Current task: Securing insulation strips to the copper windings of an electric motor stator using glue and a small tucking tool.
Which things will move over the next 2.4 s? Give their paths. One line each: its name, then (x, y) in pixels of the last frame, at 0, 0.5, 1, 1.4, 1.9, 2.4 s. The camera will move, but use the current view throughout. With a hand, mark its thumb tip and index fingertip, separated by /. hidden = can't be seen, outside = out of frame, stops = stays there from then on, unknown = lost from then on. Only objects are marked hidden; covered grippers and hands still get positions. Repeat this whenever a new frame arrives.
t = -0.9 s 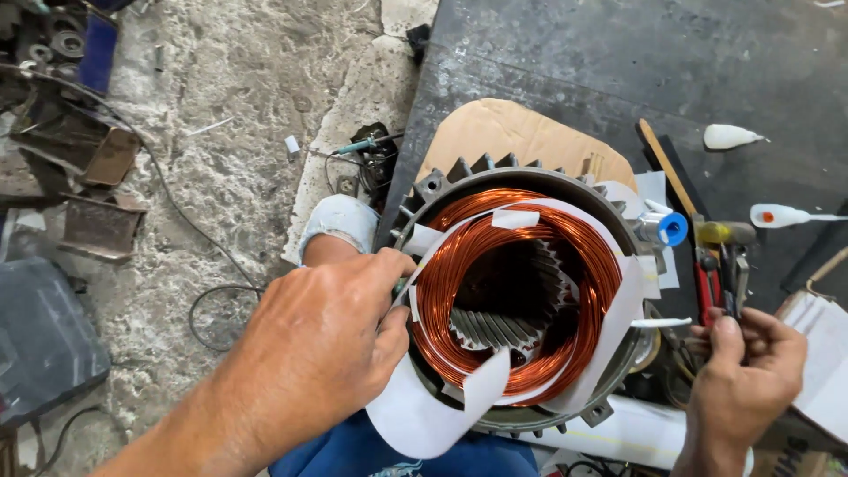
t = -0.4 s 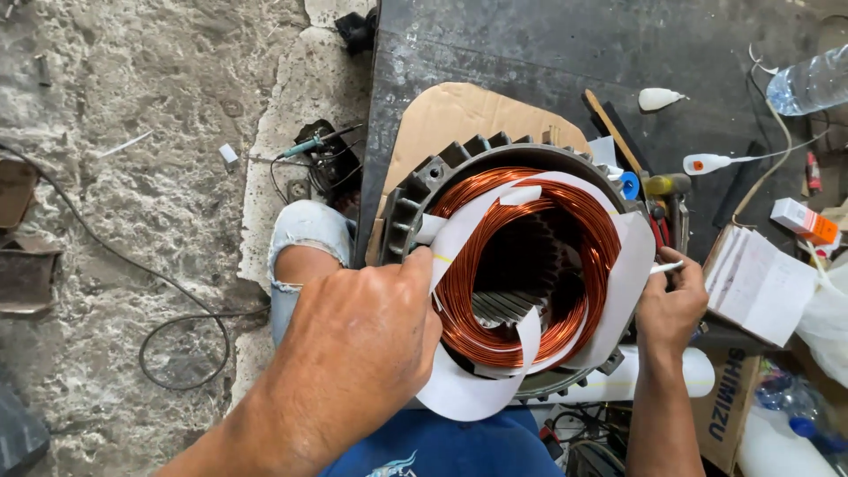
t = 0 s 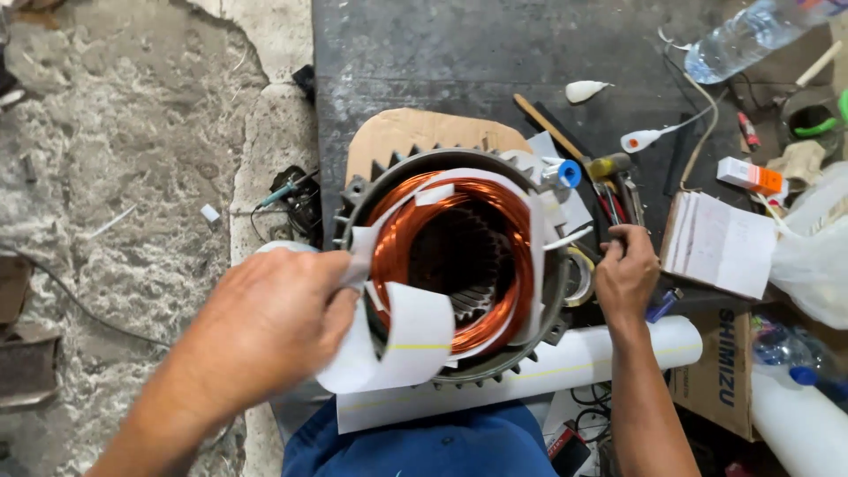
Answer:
curved white insulation paper strip: (355, 272) (324, 245) (342, 232) (350, 237) (361, 225) (351, 157)
left hand: (344, 291)/(330, 304) (317, 271)/(292, 300) (324, 261)/(302, 263) (324, 258)/(313, 271) (323, 255)/(312, 250) (264, 207)/(250, 257)
right hand: (618, 243)/(611, 230) (590, 234)/(584, 222) (611, 177)/(615, 156) (507, 183)/(498, 180) (494, 169)/(497, 187) (580, 97)/(588, 96)

